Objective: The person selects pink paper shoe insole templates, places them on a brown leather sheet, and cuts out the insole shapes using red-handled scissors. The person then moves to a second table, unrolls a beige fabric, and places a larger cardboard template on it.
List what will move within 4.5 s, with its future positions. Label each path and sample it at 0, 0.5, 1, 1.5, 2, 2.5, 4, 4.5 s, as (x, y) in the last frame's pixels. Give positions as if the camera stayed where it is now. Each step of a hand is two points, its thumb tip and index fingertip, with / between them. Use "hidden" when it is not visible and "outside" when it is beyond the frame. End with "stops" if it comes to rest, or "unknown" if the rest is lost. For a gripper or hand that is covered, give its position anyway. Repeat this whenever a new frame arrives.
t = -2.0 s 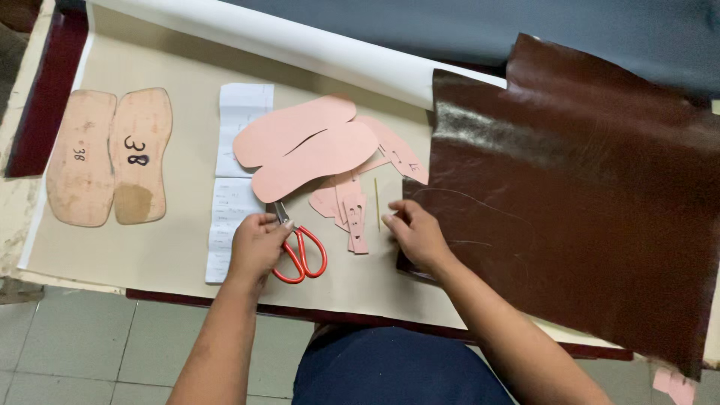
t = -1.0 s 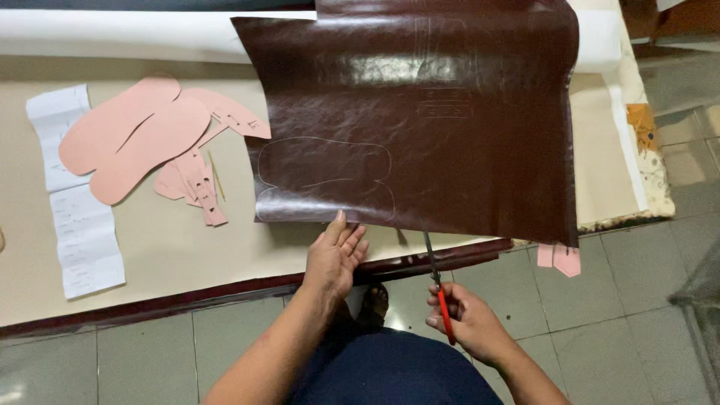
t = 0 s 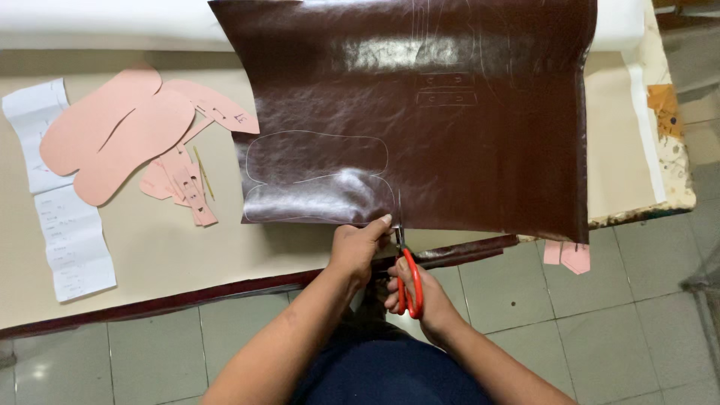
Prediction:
red-handled scissors: (405, 256) (406, 250) (408, 229) (404, 206) (407, 202) (431, 170) (410, 153) (392, 149)
large brown leather sheet: (416, 115) (415, 118) (420, 116) (420, 118) (422, 112) (429, 98) (417, 82) (416, 75)
left hand: (387, 219)/(391, 232) (387, 218)/(389, 233) (386, 221)/(387, 236) (384, 221)/(383, 237) (381, 223)/(380, 239) (377, 231)/(378, 244) (386, 167)/(386, 167) (387, 159)/(386, 165)
right hand: (404, 263)/(388, 272) (409, 256)/(395, 269) (408, 233)/(398, 249) (403, 208)/(396, 225) (411, 207)/(398, 227) (440, 162)/(427, 199) (417, 160)/(432, 166) (400, 156)/(412, 163)

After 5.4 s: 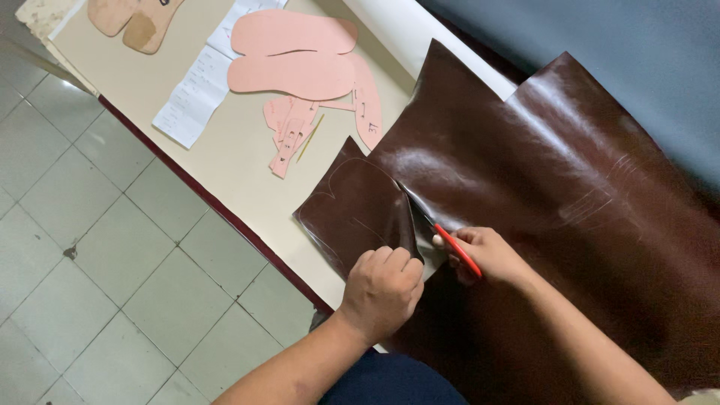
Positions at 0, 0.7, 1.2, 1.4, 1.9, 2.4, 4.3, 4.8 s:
red-handled scissors: (439, 230) (417, 191) (438, 220) (483, 294) outside outside outside outside
large brown leather sheet: (540, 231) (536, 222) (550, 262) (550, 262) (550, 262) (550, 262) hidden hidden
small brown leather piece with insole outlines: (360, 214) (345, 212) (363, 223) (375, 233) (317, 168) stops
left hand: (421, 276)/(410, 284) (393, 285)/(382, 294) (403, 304)/(386, 263) (342, 231)/(325, 197) (269, 137)/(252, 123) (429, 217)/(434, 209) unknown
right hand: (436, 238)/(445, 253) (414, 198)/(423, 213) (432, 235)/(431, 236) (477, 310)/(468, 305) outside outside outside (475, 400)/(523, 380)

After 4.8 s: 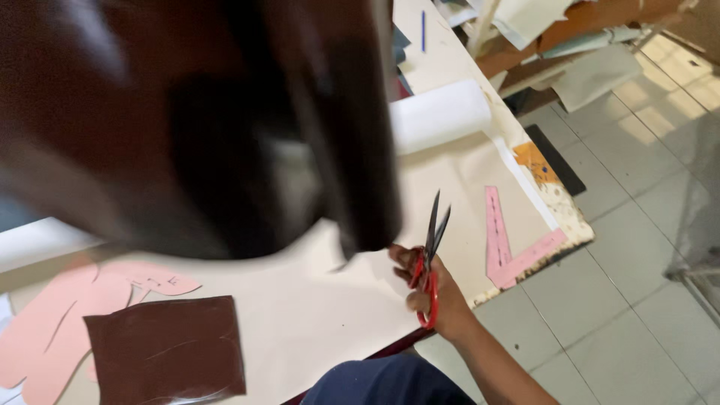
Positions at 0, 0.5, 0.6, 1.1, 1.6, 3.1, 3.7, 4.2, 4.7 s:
red-handled scissors: (429, 261) (502, 154) (484, 156) (414, 190) outside (465, 385) (439, 347) (436, 337) (423, 308)
large brown leather sheet: hidden (241, 174) (275, 187) (290, 187) (272, 87) (347, 223) (349, 230) (349, 230) (349, 221)
right hand: (403, 298)/(412, 252) (483, 158)/(484, 150) (458, 169)/(469, 160) (400, 213)/(425, 198) (448, 17)/outside (465, 385)/(451, 391) (435, 349)/(431, 364) (433, 343)/(431, 358) (421, 313)/(423, 332)

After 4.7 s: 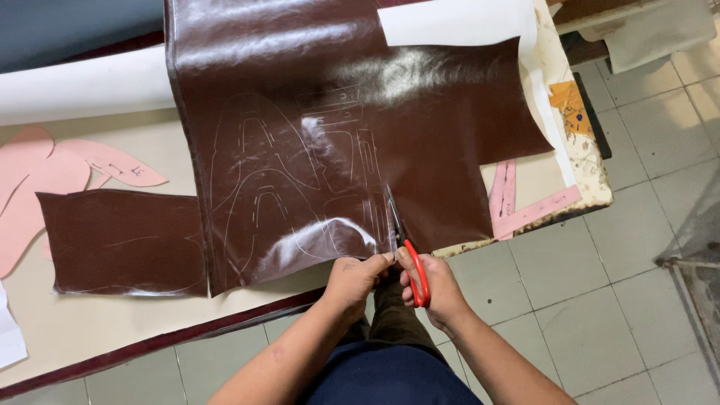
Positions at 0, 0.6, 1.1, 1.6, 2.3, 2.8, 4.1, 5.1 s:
red-handled scissors: (407, 245) (400, 207) (396, 171) (392, 136) (428, 138) (415, 85) (392, 91) (345, 96)
large brown leather sheet: (343, 135) (339, 129) (336, 130) (343, 127) (354, 116) (356, 119) (354, 103) (345, 94)
left hand: (388, 256)/(388, 271) (388, 262)/(384, 280) (389, 270)/(384, 291) (384, 281)/(369, 311) (355, 292)/(356, 287) (356, 300)/(345, 305) (372, 121)/(368, 124) (371, 123)/(364, 133)
right hand: (405, 250)/(403, 270) (394, 202)/(393, 226) (389, 169)/(388, 194) (386, 133)/(384, 157) (430, 130)/(427, 161) (413, 90)/(423, 104) (393, 101)/(414, 102) (343, 103)/(362, 109)

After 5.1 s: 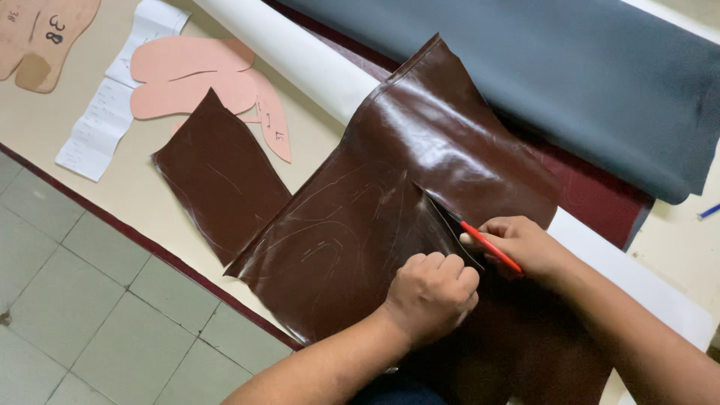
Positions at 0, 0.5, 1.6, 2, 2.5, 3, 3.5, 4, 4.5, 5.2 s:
red-handled scissors: (470, 231) (467, 223) (434, 191) (417, 174) (399, 157) (386, 137) (465, 304) (434, 319) (437, 317) (526, 219)
large brown leather sheet: (472, 225) (471, 219) (463, 206) (464, 202) (458, 194) (454, 227) (454, 227) (454, 227) (454, 227) (499, 282)
small brown leather piece with insole outlines: (219, 178) (219, 178) (219, 178) (219, 178) (219, 178) (219, 178) (221, 173) (214, 154) (196, 159) (298, 254)
left hand: (471, 288)/(457, 293) (464, 282)/(451, 286) (462, 294)/(443, 300) (460, 301)/(440, 310) (452, 311)/(432, 320) (456, 326)/(436, 315) (247, 213)/(208, 199) (201, 190)/(159, 193) (202, 200)/(228, 162) (267, 245)/(251, 216)
right hand: (464, 238)/(473, 250) (456, 227)/(462, 239) (428, 198)/(435, 212) (409, 181)/(418, 195) (391, 163)/(409, 180) (385, 149)/(398, 161) (455, 314)/(463, 305) (413, 333)/(439, 330) (412, 324)/(445, 330) (507, 241)/(541, 235)

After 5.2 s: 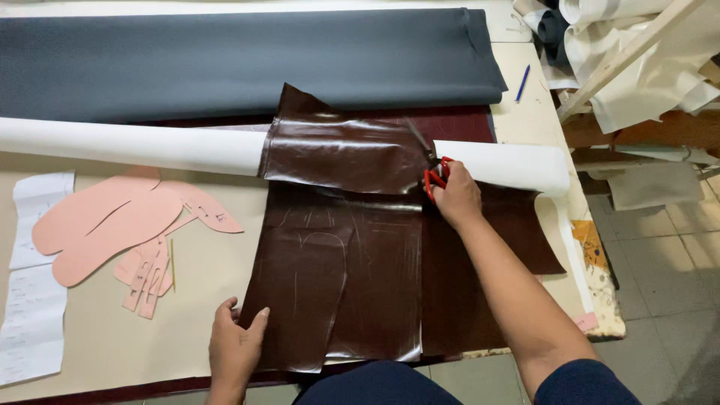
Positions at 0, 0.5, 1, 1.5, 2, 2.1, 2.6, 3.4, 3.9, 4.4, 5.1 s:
red-handled scissors: (431, 164) (561, 102) (512, 189) outside (705, 6) (631, 64) (434, 243) (210, 288) (102, 267) (59, 256) (11, 277)
large brown leather sheet: (439, 197) (535, 158) (673, 251) (578, 31) hidden hidden hidden hidden hidden hidden hidden
small brown leather piece with insole outlines: (295, 298) (300, 281) (300, 281) (300, 281) (277, 282) (280, 284) (320, 294) outside outside outside outside
medium brown leather piece with traced patterns: (349, 270) (349, 270) (349, 270) (349, 270) (321, 264) (323, 268) (351, 265) outside outside outside outside
left hand: (264, 313)/(232, 302) (268, 296)/(228, 284) (481, 251)/(478, 231) (314, 257)/(300, 241) (263, 286)/(215, 281) (267, 288)/(215, 286) (292, 284)/(282, 284) outside outside outside outside
right hand: (430, 186)/(447, 168) (540, 129)/(559, 114) (526, 233)/(530, 177) outside (670, 17)/(686, 13) (597, 82)/(612, 78) (430, 259)/(436, 253) (212, 310)/(223, 292) (107, 285)/(124, 270) (58, 272)/(83, 255) outside/(20, 278)

